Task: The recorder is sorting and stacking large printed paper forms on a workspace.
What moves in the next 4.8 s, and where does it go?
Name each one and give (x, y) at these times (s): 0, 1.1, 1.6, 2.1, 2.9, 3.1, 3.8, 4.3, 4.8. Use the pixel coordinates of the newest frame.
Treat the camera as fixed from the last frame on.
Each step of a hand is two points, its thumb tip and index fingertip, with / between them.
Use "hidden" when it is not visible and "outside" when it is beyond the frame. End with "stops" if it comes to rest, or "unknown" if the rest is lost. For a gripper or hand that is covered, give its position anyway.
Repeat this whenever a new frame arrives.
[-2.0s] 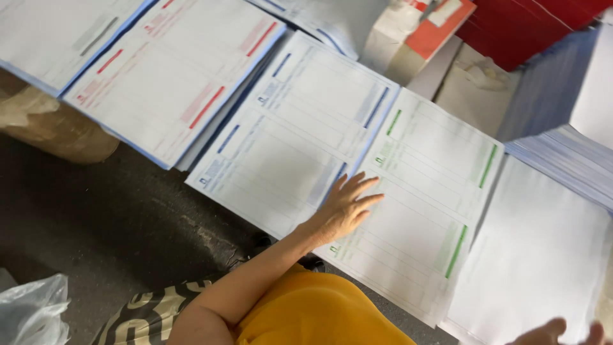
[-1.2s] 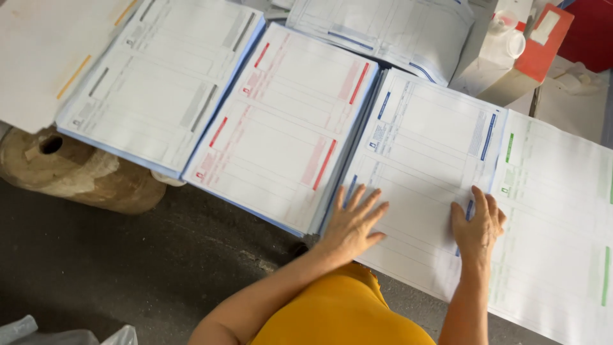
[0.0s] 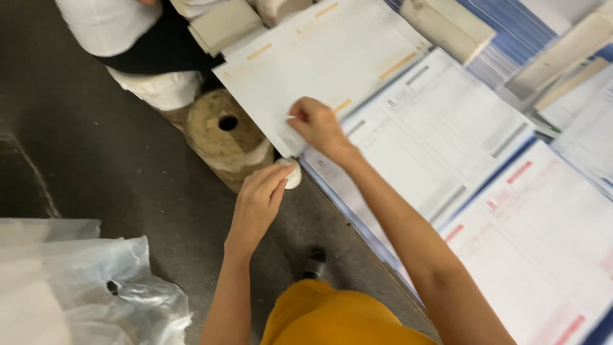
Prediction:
set of printed forms with yellow-marked top sheet: (326, 72) (300, 46) (285, 23) (392, 155) (379, 163) (431, 165) (518, 291) (521, 323) outside
set of printed forms with yellow-marked top sheet: hidden (233, 73) (269, 56) (278, 46) (285, 54) (277, 49) (354, 117) (365, 143) (423, 193)
left hand: (286, 181)/(292, 166) (233, 115)/(241, 99) (227, 72)/(226, 70) (247, 104)/(262, 103) (276, 84)/(294, 80) (282, 115)/(301, 114) (308, 189)/(311, 184) (319, 171)/(307, 169) (413, 287)/(440, 295)
right hand: (291, 122)/(297, 116) (258, 87)/(265, 92) (335, 32)/(308, 4) (309, 204)/(319, 190) (353, 193)/(355, 201) (464, 216)/(519, 216) (399, 338)/(411, 326) outside outside

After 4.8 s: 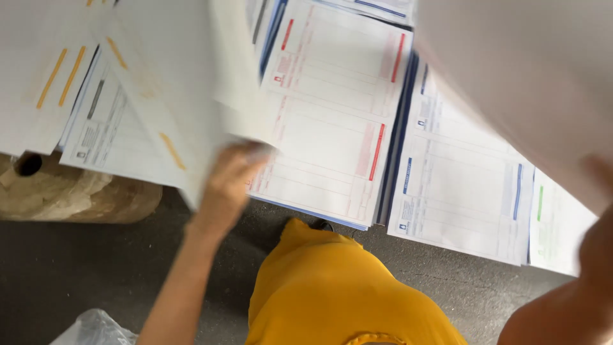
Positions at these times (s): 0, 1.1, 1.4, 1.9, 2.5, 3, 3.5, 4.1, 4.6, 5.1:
set of printed forms with yellow-marked top sheet: (522, 81) (536, 169) outside outside outside outside outside outside outside outside
set of printed forms with yellow-marked top sheet: (182, 86) (370, 101) (442, 123) (494, 156) (506, 138) (577, 163) (603, 185) hidden hidden hidden
left hand: (249, 169)/(266, 157) (353, 171)/(339, 148) (469, 207)/(492, 203) (506, 251)/(512, 242) (506, 210)/(490, 210) (589, 241)/outside (596, 279)/(589, 277) outside outside outside
right hand: (571, 166)/(572, 157) (595, 218)/outside outside outside outside outside outside outside outside outside

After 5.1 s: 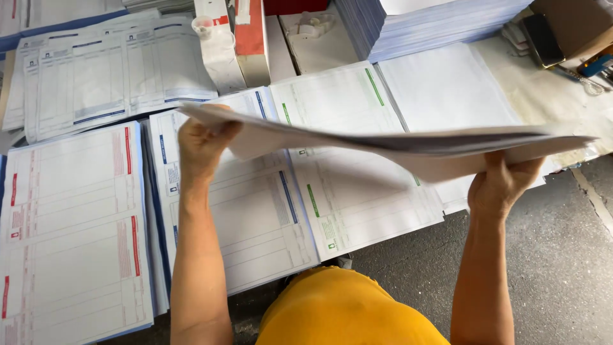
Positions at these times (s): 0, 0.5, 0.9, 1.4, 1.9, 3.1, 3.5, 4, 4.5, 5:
set of printed forms with yellow-marked top sheet: (383, 144) (325, 108) (448, 129) (448, 137) (443, 125) hidden hidden hidden hidden hidden
left hand: (243, 133)/(231, 117) (236, 119)/(200, 93) (331, 190)/(337, 176) (358, 212)/(363, 203) (360, 204)/(364, 195) outside outside outside outside outside
right hand: (486, 150)/(511, 139) (446, 134)/(457, 118) (503, 181)/(518, 173) (485, 197)/(496, 197) (469, 182)/(505, 180) (180, 222)/(169, 213) (110, 253)/(98, 247) outside outside outside

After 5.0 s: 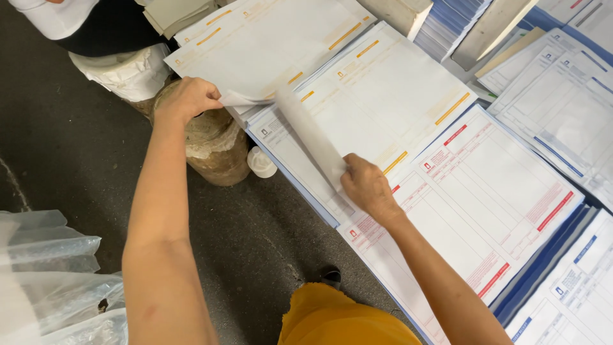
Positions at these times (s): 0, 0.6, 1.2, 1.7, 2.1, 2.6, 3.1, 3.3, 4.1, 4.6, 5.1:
set of printed forms with yellow-marked top sheet: (378, 110) (471, 92) (463, 199) (478, 206) (467, 210) (465, 213) outside (582, 339) outside outside outside
set of printed forms with yellow-marked top sheet: (273, 48) (263, 43) (263, 39) (301, 68) (333, 103) (337, 108) (459, 192) (481, 229) (598, 331) outside outside
left hand: (223, 108)/(218, 102) (211, 85)/(209, 86) (214, 74)/(213, 76) (302, 151)/(323, 148) (305, 190)/(314, 186) (307, 149)/(303, 148) (398, 286)/(425, 282) (405, 299)/(415, 300) (494, 319)/(508, 302) outside outside
right hand: (350, 174)/(344, 166) (483, 219)/(444, 191) (412, 305)/(421, 291) (406, 301)/(421, 283) (407, 303)/(415, 288) (463, 291)/(465, 291) outside outside outside outside outside

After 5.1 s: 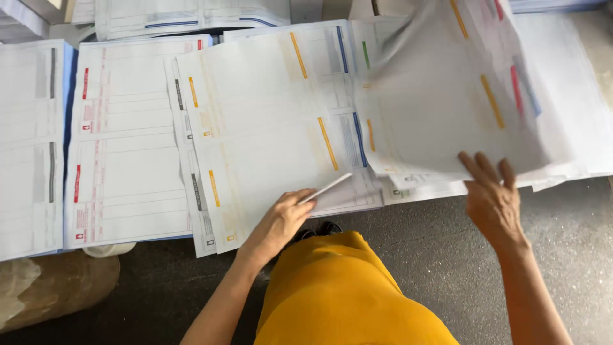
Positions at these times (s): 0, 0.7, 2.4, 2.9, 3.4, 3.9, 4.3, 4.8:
set of printed forms with yellow-marked top sheet: (455, 101) (465, 108) (498, 13) (581, 46) (499, 74) (539, 129) (546, 104) (510, 98)
set of printed forms with yellow-marked top sheet: (263, 134) (316, 118) hidden hidden hidden hidden hidden hidden
left hand: (313, 212)/(316, 207) (328, 174)/(330, 155) (341, 55)/(266, 6) (405, 43)/(400, 5) (401, 68)/(366, 5) (354, 142)/(352, 124) (356, 143)/(352, 129) (319, 158)/(322, 143)
right hand: (470, 185)/(467, 197) (484, 203)/(490, 199) outside outside (578, 124)/(574, 122) (569, 198)/(572, 190) (572, 166)/outside (400, 47)/(398, 43)

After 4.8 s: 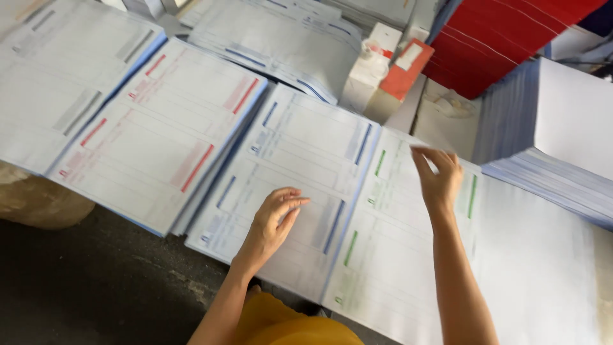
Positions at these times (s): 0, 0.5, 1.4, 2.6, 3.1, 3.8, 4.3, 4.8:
left hand: (298, 211)/(306, 200) (199, 189)/(211, 185) (193, 182)/(204, 180) (192, 222)/(197, 210) (191, 213)/(187, 210) outside/(7, 185) outside outside
right hand: (414, 154)/(414, 149) (369, 49)/(370, 49) (361, 57)/(362, 57) (201, 219)/(198, 214) (211, 216)/(215, 219) (68, 111)/(82, 129) outside outside

